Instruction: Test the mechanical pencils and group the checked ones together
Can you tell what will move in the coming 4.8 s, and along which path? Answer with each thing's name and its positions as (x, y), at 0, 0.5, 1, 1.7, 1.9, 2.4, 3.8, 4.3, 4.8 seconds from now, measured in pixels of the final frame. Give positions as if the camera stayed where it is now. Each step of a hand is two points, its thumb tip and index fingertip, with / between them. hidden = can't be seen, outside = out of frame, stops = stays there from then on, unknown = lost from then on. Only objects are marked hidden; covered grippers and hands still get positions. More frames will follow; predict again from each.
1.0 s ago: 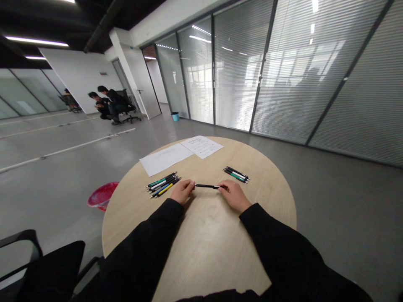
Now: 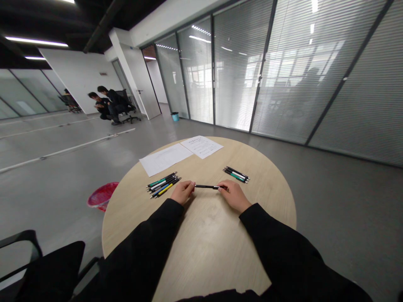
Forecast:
black mechanical pencil: (207, 186) (207, 186) (207, 186) (204, 186) (201, 186) stops
left hand: (197, 183)/(192, 193) (197, 183)/(193, 191) (196, 183)/(193, 190) (196, 182)/(193, 185) (196, 181)/(196, 181) (195, 178)/(197, 176) (199, 181)/(201, 180) stops
right hand: (220, 189)/(217, 189) (220, 188)/(217, 188) (219, 189)/(216, 190) (214, 194)/(211, 194) (210, 198)/(207, 196) (207, 206)/(198, 202) (206, 206)/(201, 205) stops

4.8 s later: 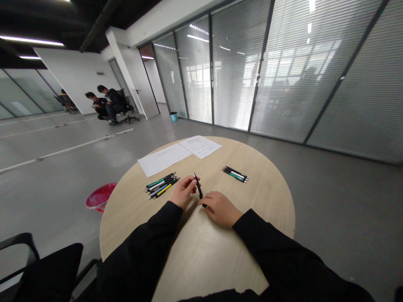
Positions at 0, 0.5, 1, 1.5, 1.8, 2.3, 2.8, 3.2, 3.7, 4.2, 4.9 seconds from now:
black mechanical pencil: (200, 190) (199, 190) (200, 190) (199, 191) (204, 184) (222, 179) (232, 179) stops
left hand: (198, 181)/(199, 181) (198, 181)/(200, 181) (198, 181)/(200, 181) (194, 179)/(194, 180) (196, 181)/(194, 181) (201, 187)/(198, 185) (201, 187)/(198, 186) (201, 187)/(198, 187) stops
right hand: (206, 208)/(200, 207) (205, 207)/(200, 206) (205, 207)/(200, 207) (206, 208)/(199, 202) (217, 191)/(214, 185) (234, 183)/(234, 182) (243, 185)/(243, 185) (243, 184)/(244, 186) (246, 186)/(245, 188) (247, 183)/(246, 186) (245, 181)/(246, 178)

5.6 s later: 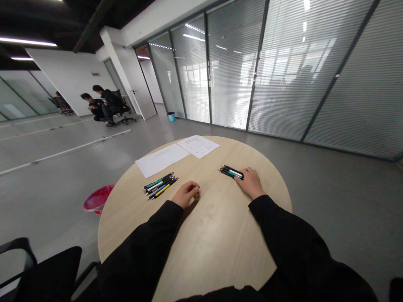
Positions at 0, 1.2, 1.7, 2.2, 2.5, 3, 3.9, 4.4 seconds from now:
yellow and black mechanical pencil: (162, 190) (162, 190) hidden hidden hidden (169, 185) (195, 180) (201, 179)
left hand: (201, 188)/(198, 190) (198, 190)/(197, 190) (176, 185)/(176, 184) (169, 183)/(171, 182) (169, 183)/(170, 184) (177, 181)/(179, 179) (190, 180)/(187, 178) (188, 181)/(186, 180)
right hand: (237, 177)/(239, 173) (237, 175)/(240, 170) (220, 187)/(219, 190) (205, 197)/(204, 199) (205, 198)/(204, 200) (204, 198)/(203, 201) (211, 185)/(208, 184) (217, 179)/(215, 178)

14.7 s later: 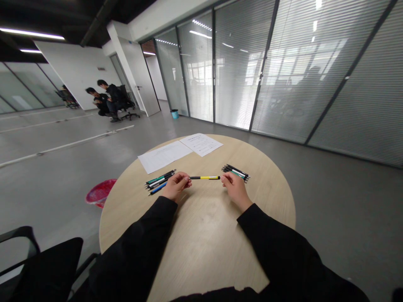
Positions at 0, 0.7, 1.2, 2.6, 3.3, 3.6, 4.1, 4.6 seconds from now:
left hand: (190, 178)/(188, 179) (190, 178)/(188, 179) (191, 178)/(188, 179) (197, 184)/(194, 181) (196, 183)/(193, 184) (196, 183)/(192, 184) (195, 180)/(191, 185) (193, 178)/(191, 189)

